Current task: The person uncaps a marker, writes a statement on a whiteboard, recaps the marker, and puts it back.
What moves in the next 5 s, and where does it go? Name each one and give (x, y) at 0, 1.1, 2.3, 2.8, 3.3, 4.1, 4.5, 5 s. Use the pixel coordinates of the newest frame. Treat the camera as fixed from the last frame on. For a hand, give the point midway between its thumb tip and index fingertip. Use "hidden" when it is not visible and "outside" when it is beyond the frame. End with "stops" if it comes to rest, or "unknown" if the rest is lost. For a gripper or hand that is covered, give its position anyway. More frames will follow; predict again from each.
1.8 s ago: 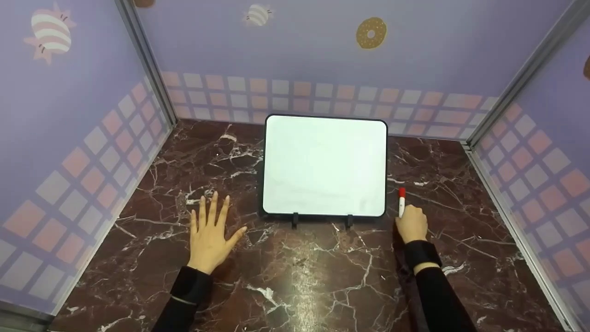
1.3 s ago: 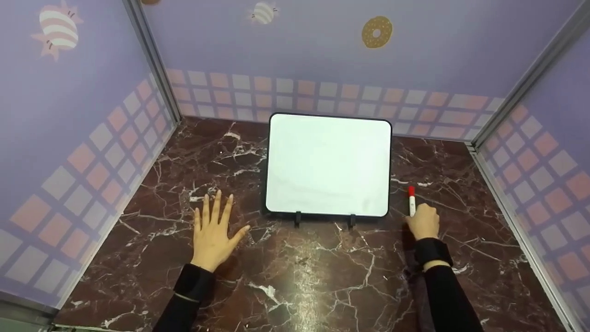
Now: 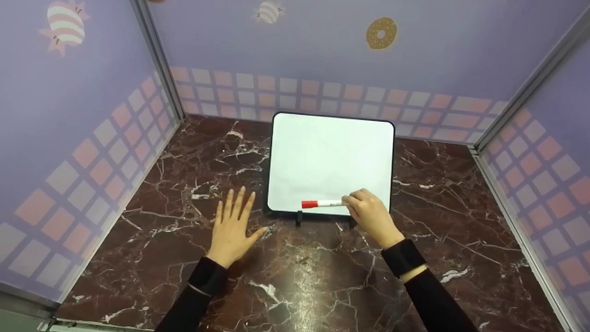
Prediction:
white whiteboard marker with red end: (332, 203) (320, 212) (329, 204) (320, 211) (325, 204) (330, 195) (312, 167) (303, 152)
red marker cap: (310, 204) (290, 219) (237, 204) (233, 207) (233, 207) (233, 207) hidden hidden
left hand: (257, 207) (293, 217) (232, 197) (305, 201) (312, 211) (294, 182) (263, 166) (265, 172)
right hand: (342, 198) (330, 204) (343, 198) (332, 199) (330, 193) (324, 189) (304, 161) (293, 146)

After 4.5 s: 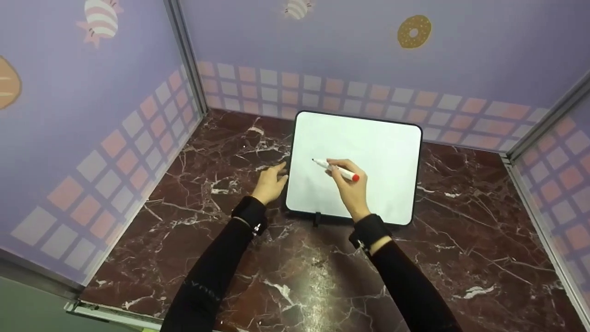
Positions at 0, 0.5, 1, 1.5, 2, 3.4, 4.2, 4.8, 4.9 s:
white whiteboard marker with red end: (335, 169) (325, 153) (323, 153) (326, 163) (331, 161) (337, 167) (340, 170) (347, 157) (347, 157)
right hand: (327, 162) (315, 147) (312, 147) (315, 158) (321, 154) (327, 160) (330, 164) (337, 150) (337, 150)

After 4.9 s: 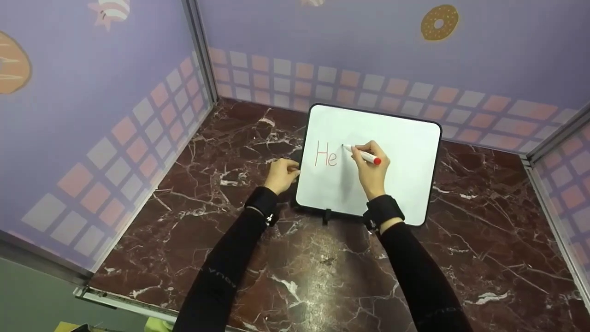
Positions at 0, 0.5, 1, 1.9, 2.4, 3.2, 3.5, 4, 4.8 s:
white whiteboard marker with red end: (361, 154) (364, 169) (371, 154) (379, 165) (382, 167) (392, 165) (398, 168) (396, 168) (403, 174)
right hand: (351, 146) (356, 161) (360, 146) (368, 158) (373, 159) (383, 158) (389, 159) (386, 160) (393, 166)

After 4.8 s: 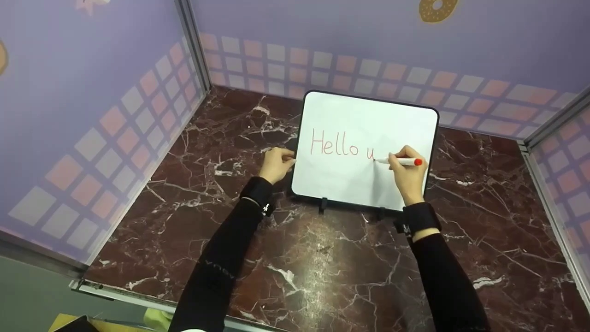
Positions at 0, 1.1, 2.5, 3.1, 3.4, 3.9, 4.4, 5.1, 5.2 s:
white whiteboard marker with red end: (399, 161) (407, 161) (416, 164) (426, 155) (429, 150) (427, 149) (423, 161) (433, 161) (431, 162)
right hand: (389, 153) (398, 153) (410, 156) (417, 146) (421, 142) (418, 140) (414, 153) (425, 153) (423, 154)

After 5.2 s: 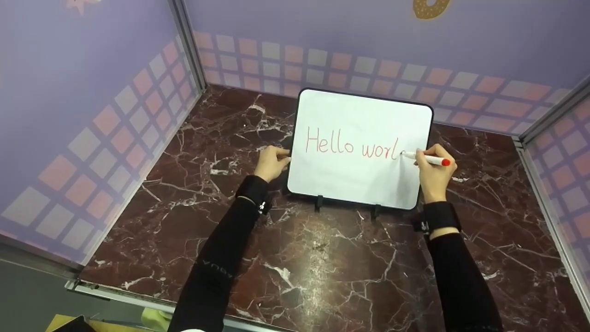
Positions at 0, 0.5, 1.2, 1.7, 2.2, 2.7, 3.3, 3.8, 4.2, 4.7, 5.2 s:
white whiteboard marker with red end: (426, 159) (431, 153) (430, 163) (442, 150) (440, 159) (438, 164) (442, 164) (461, 169) (444, 177) (410, 181) (379, 188)
red marker cap: hidden hidden hidden hidden hidden hidden hidden (252, 185) (253, 183) (295, 180) (332, 185)
left hand: (287, 152) (287, 151) (287, 151) (286, 151) (287, 152) (287, 152) (286, 152) (249, 158) (247, 180) (288, 178) (326, 182)
right hand: (418, 151) (424, 145) (422, 155) (432, 141) (432, 152) (432, 157) (436, 156) (456, 161) (439, 167) (402, 170) (368, 179)

